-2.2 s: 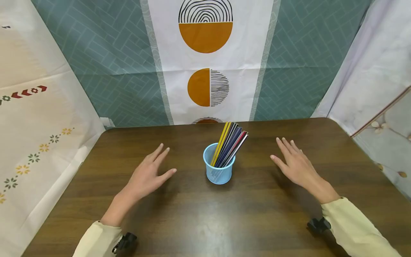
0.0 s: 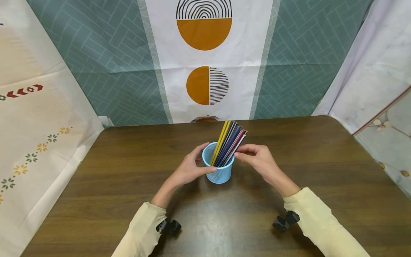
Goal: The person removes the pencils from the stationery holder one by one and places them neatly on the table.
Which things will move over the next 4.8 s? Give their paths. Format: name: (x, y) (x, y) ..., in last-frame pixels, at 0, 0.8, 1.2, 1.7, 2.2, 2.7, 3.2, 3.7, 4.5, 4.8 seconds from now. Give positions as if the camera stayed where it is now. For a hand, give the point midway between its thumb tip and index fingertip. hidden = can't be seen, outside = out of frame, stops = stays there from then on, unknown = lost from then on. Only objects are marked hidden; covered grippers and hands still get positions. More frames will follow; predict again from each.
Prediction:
purple and white pencil: (232, 153) (232, 154) (232, 153) (232, 152) (234, 146) (238, 138) (243, 127) (245, 129) (256, 137) (255, 145)
right hand: (234, 152) (232, 153) (232, 151) (232, 150) (235, 143) (237, 134) (242, 122) (245, 121) (254, 125) (252, 133)

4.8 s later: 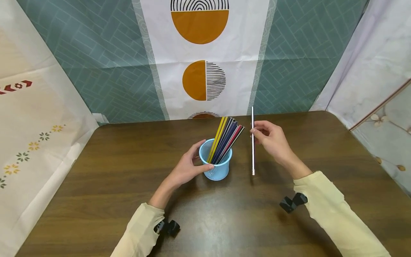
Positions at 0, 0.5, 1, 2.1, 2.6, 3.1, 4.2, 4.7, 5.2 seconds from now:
purple and white pencil: (253, 141) (249, 151) (248, 158) (243, 165) stops
right hand: (250, 129) (245, 138) (243, 144) (238, 153) (238, 153) (237, 154) (239, 152) (236, 148) (233, 148)

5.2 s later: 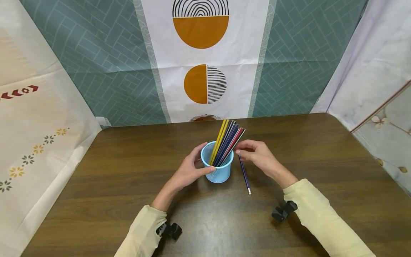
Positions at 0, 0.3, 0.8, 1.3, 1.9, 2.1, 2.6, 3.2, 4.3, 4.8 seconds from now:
black pencil: (231, 150) (231, 150) (231, 150) (231, 150) (230, 150) (230, 149) (229, 148) (231, 141) (236, 130) (245, 127)
right hand: (234, 150) (233, 150) (233, 150) (231, 150) (232, 149) (232, 148) (229, 146) (230, 137) (235, 126) (245, 121)

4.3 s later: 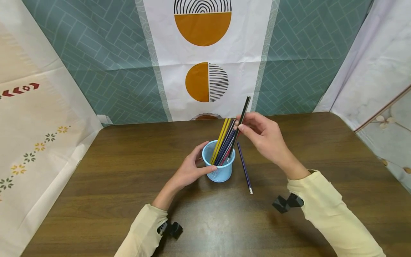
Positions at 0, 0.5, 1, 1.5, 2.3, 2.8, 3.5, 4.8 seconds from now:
black pencil: (238, 129) (247, 126) (255, 132) (254, 140) (254, 153) (253, 158) (251, 164) (250, 166)
right hand: (237, 125) (247, 120) (253, 123) (252, 129) (250, 140) (248, 146) (246, 152) (245, 154)

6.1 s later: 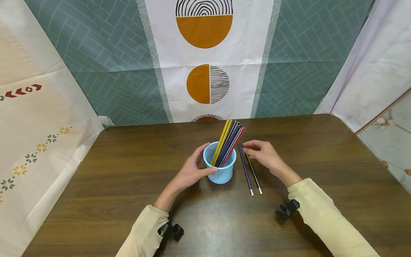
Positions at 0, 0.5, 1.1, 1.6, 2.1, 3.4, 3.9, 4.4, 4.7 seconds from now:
red pencil: (232, 148) (232, 148) (232, 150) (232, 151) (233, 149) (236, 145) (237, 144) (238, 139) (242, 134)
right hand: (242, 148) (236, 148) (233, 148) (233, 148) (232, 146) (235, 141) (236, 139) (238, 133) (241, 129)

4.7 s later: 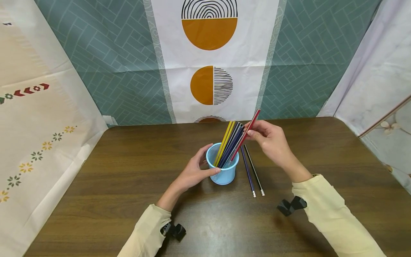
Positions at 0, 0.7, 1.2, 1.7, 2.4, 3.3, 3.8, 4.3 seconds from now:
red pencil: (245, 136) (249, 127) (252, 127) (251, 132) (254, 141) (259, 150) (260, 154) (261, 158)
right hand: (245, 130) (250, 121) (251, 118) (251, 123) (251, 129) (253, 136) (254, 139) (254, 144)

